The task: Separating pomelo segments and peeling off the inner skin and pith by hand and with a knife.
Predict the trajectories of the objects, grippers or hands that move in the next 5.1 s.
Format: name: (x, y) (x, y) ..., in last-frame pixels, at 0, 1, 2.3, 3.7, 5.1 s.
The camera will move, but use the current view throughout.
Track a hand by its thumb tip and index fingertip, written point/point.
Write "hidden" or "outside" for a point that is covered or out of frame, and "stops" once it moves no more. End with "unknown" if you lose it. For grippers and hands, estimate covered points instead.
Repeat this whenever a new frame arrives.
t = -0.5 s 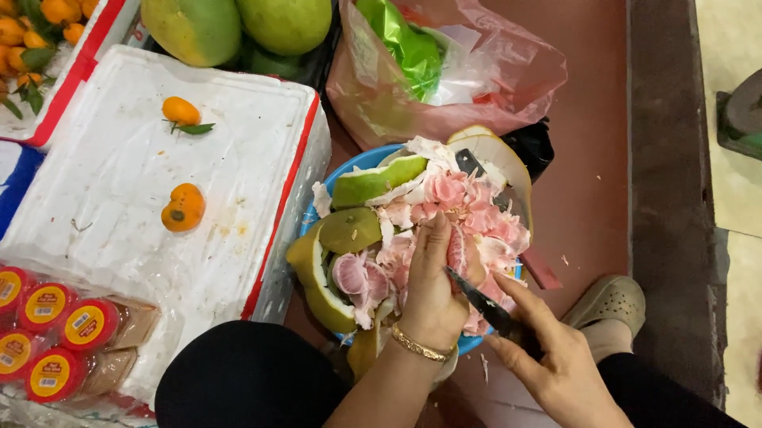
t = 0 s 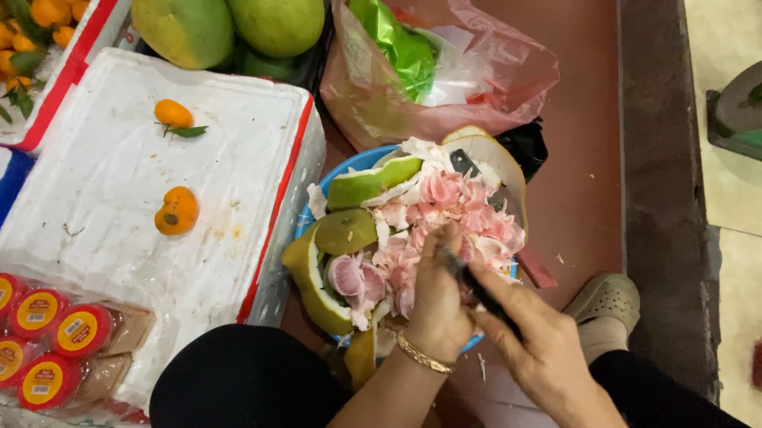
small black knife: (480, 291) (471, 290) (469, 292) (512, 313) (512, 305)
pink pomelo segment: (462, 248) (459, 248) (459, 253) (484, 287) (503, 307)
left hand: (451, 224)/(456, 241) (443, 223)/(451, 237) (431, 239)/(438, 229) (473, 264)/(487, 248) (501, 275)/(506, 268)
right hand: (479, 321)/(477, 271) (474, 317)/(475, 271) (465, 320)/(468, 281) (516, 345)/(513, 266) (513, 337)/(507, 278)

